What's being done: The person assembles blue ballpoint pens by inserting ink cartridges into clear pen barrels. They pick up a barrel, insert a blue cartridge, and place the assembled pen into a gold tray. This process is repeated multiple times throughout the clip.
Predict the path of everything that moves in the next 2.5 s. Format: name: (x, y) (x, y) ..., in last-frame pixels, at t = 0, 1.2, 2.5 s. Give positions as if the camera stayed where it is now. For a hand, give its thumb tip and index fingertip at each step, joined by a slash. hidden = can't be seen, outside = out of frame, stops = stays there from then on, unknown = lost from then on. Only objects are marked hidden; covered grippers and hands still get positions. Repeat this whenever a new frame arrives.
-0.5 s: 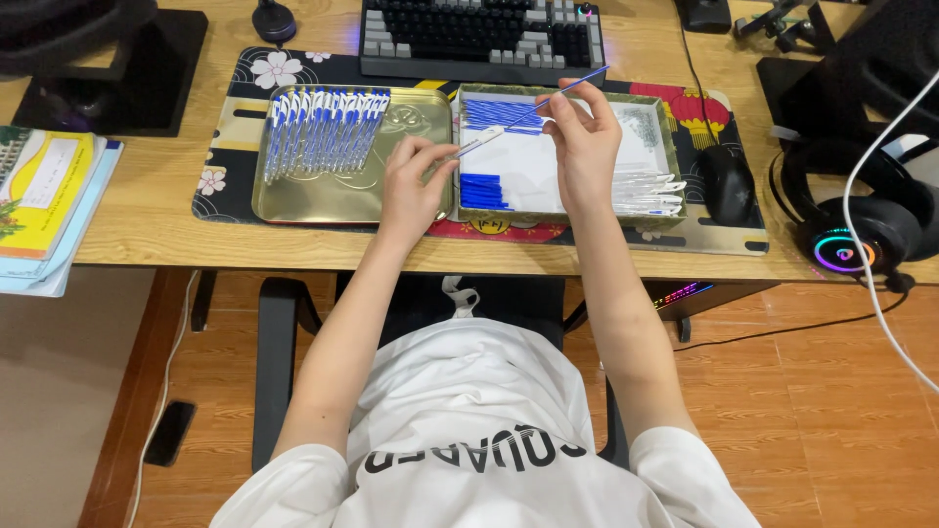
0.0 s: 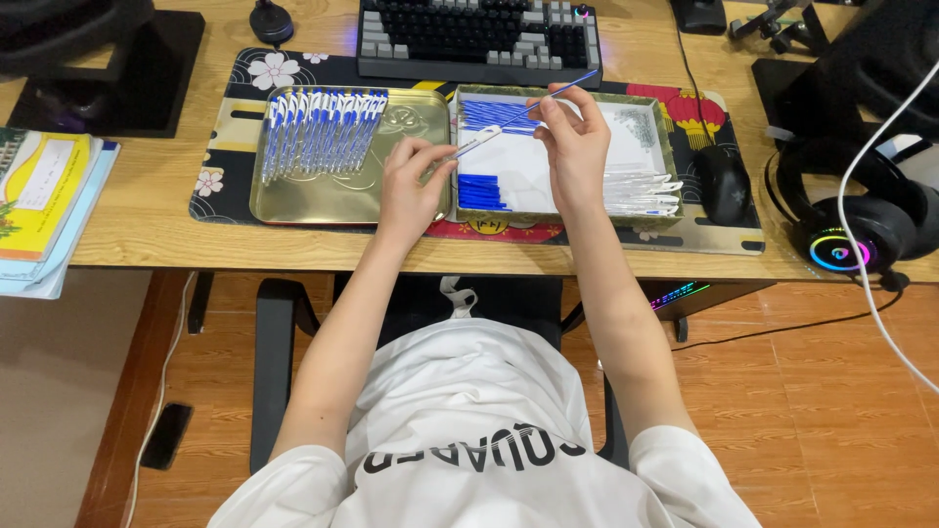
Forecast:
thin blue ink cartridge: (562, 89) (453, 153) (453, 151)
right hand: (543, 100)/(548, 90) (481, 171)/(476, 168) (521, 116)/(518, 107)

